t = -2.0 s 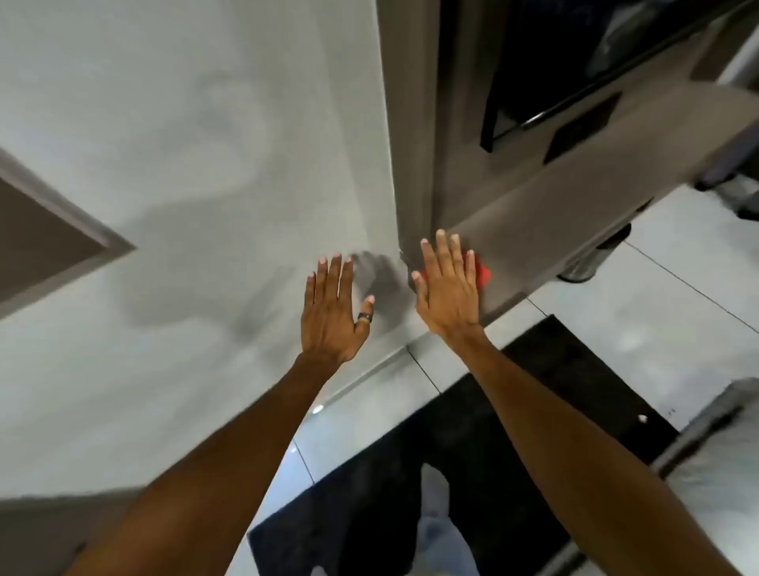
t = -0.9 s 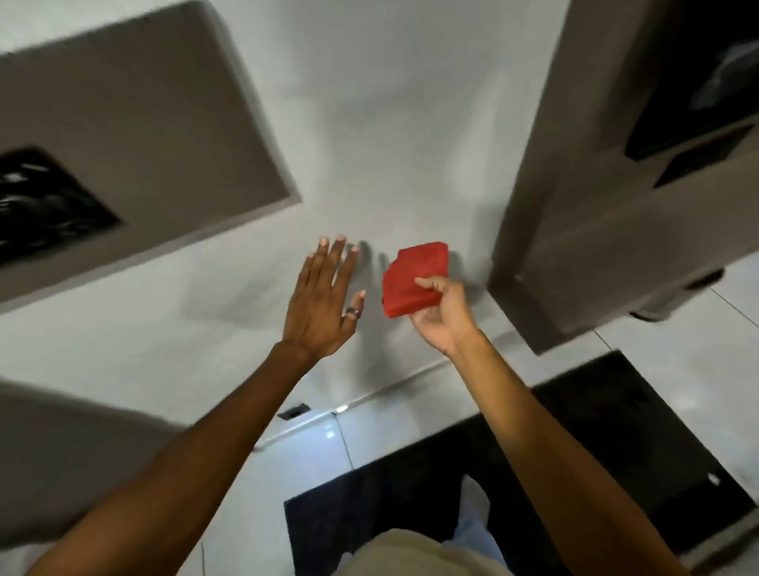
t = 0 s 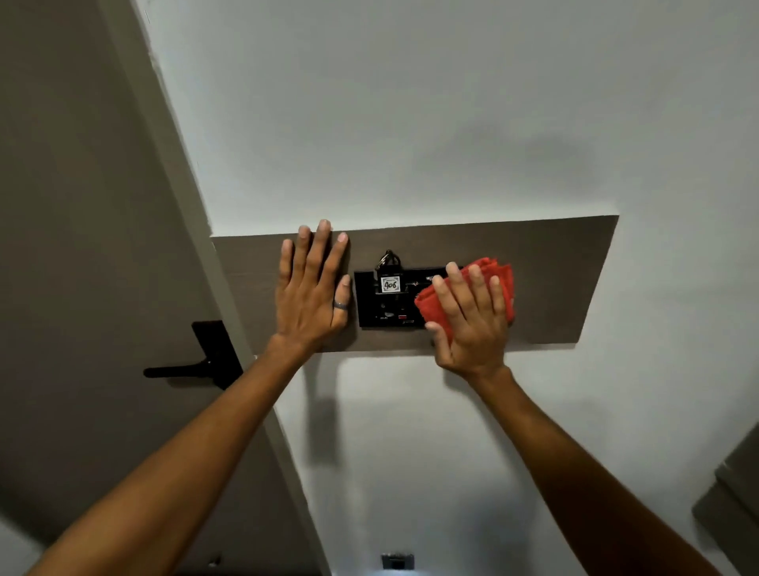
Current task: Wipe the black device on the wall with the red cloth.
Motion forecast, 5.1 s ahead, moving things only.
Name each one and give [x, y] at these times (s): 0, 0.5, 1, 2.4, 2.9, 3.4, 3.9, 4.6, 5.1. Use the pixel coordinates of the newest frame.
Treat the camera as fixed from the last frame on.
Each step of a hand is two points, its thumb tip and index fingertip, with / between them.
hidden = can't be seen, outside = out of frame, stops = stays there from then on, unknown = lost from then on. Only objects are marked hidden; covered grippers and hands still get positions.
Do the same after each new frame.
red cloth: [466, 295] [443, 284] [443, 283] [443, 288] [443, 298] [442, 306] [444, 274] [450, 284] [455, 301]
right hand: [433, 310]/[443, 266] [411, 303]/[410, 263] [413, 288]/[433, 249] [416, 300]/[423, 265] [423, 307]/[429, 278] [410, 318]/[420, 286] [425, 280]/[436, 249] [416, 301]/[415, 263] [425, 323]/[423, 288]

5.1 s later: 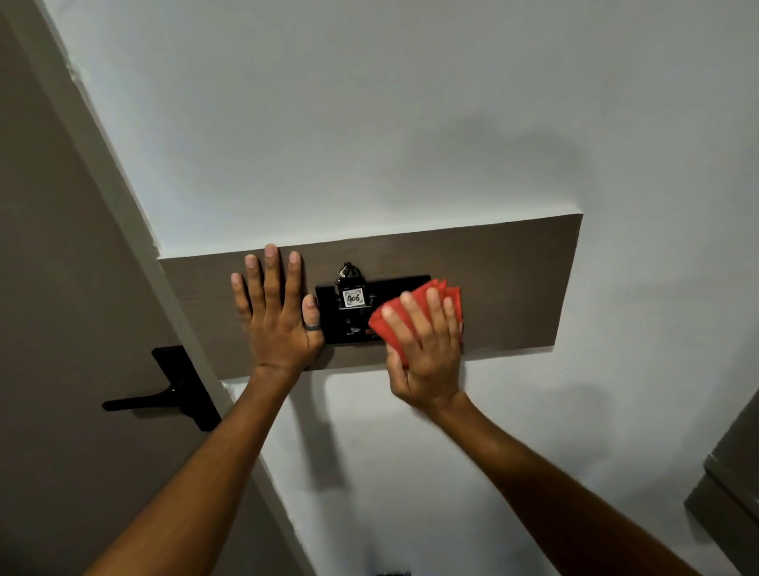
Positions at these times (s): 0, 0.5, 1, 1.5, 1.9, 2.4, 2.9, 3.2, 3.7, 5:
red cloth: [417, 315] [413, 308] [406, 298] [408, 289] [410, 304] [361, 319] [362, 322] [382, 313] [388, 301] [410, 302]
right hand: [394, 336]/[388, 301] [383, 322]/[387, 292] [369, 312]/[379, 278] [377, 300]/[384, 264] [393, 304]/[398, 276] [325, 323]/[336, 292] [330, 343]/[326, 308] [344, 327]/[349, 292] [354, 313]/[359, 279] [384, 315]/[382, 282]

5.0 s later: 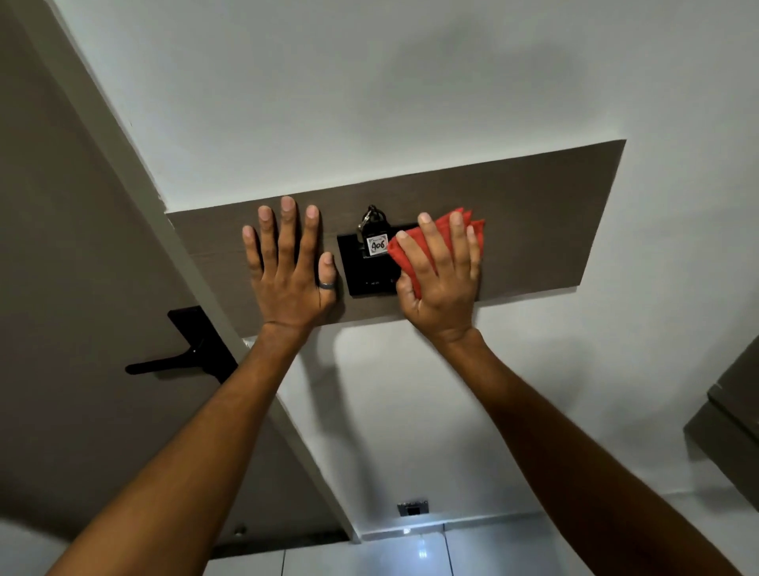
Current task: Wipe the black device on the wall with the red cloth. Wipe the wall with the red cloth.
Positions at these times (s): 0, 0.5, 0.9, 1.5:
red cloth: [435, 246] [560, 359] outside outside
left hand: [321, 248]/[302, 203] [504, 352]/[497, 311] [682, 374]/[660, 337] [719, 419]/[685, 372]
right hand: [408, 261]/[405, 226] [581, 342]/[560, 331] outside outside

